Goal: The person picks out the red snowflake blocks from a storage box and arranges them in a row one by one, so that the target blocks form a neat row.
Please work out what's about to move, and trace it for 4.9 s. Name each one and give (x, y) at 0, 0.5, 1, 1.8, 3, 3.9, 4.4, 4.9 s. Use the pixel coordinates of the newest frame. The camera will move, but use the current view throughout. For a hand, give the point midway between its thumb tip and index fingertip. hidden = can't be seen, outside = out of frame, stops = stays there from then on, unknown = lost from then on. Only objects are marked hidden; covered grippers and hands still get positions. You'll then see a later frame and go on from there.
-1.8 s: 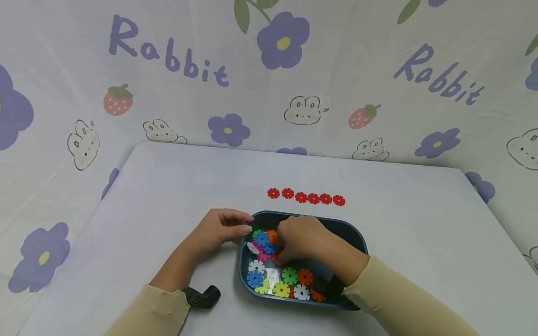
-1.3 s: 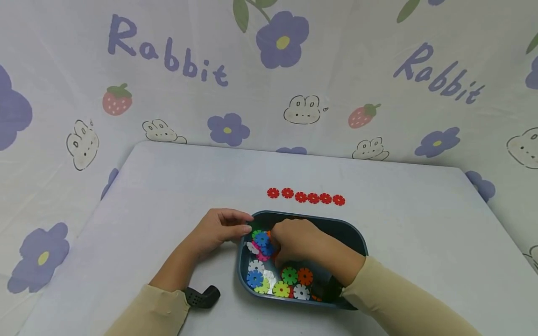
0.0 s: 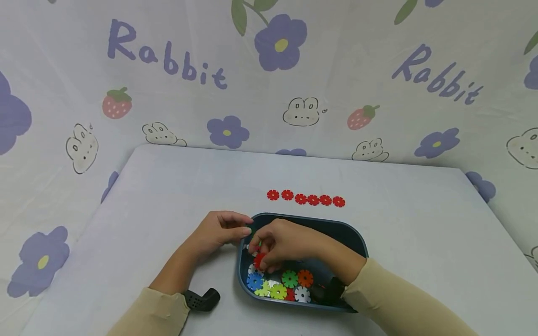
red snowflake block: (261, 260) (260, 246) (308, 205) (361, 187) (350, 200) stops
right hand: (262, 254) (264, 241) (306, 203) (355, 187) (346, 197) (307, 236) (286, 267) (289, 270)

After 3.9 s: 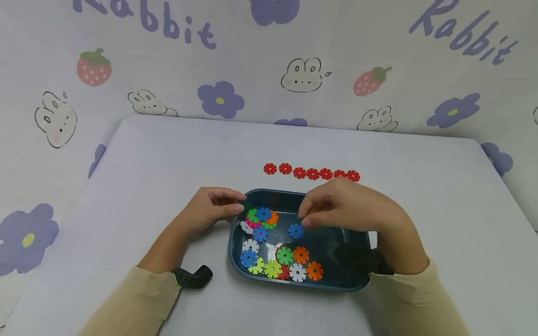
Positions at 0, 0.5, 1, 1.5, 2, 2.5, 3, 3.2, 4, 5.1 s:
red snowflake block: hidden hidden hidden hidden (263, 229) (264, 231) (262, 225) (268, 211) (353, 156) (367, 174)
green snowflake block: (285, 256) (285, 256) (279, 256) (268, 244) (266, 245) (267, 250) stops
right hand: (303, 217) (282, 248) (285, 250) (270, 242) (266, 235) (263, 228) (264, 222) (269, 209) (346, 156) (359, 174)

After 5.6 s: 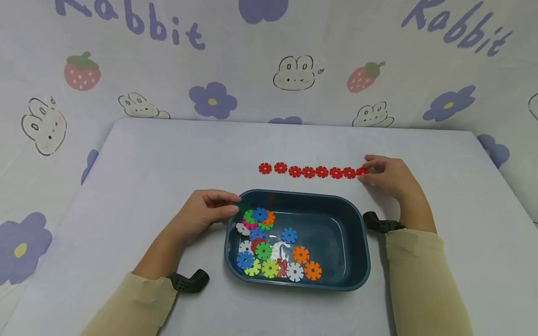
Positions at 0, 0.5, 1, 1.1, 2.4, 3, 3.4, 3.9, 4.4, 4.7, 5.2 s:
red snowflake block: (256, 245) (256, 245) (256, 245) (256, 245) hidden (256, 231) (254, 231) (252, 225) (273, 192) (304, 170) (379, 159)
green snowflake block: (263, 251) (263, 251) (263, 251) (263, 251) (259, 253) (250, 245) stops
right hand: (355, 171) (366, 149) (290, 183) (285, 191) (259, 243) (253, 236) (253, 231) (253, 221) (272, 189) (303, 170) (369, 158)

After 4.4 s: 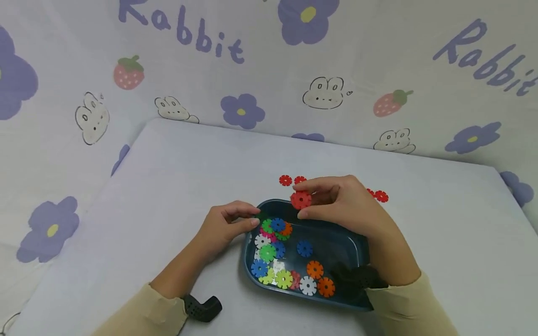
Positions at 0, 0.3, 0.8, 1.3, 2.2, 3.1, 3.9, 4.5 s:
red snowflake block: (301, 200) (334, 182) (400, 180) (398, 196) stops
red snowflake block: (295, 280) (295, 280) (295, 280) (295, 280) (295, 280) (295, 280) (291, 272) (288, 258)
right hand: (298, 198) (330, 182) (389, 178) (386, 193) (391, 181) (292, 236) (290, 254) (290, 255)

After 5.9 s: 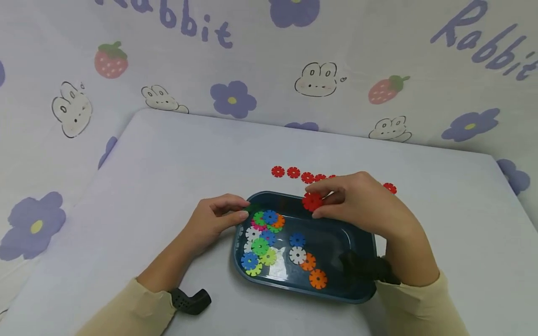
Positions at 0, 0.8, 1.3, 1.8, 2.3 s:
red snowflake block: (313, 201) (408, 184) (406, 188) stops
right hand: (312, 199) (396, 182) (396, 187) stops

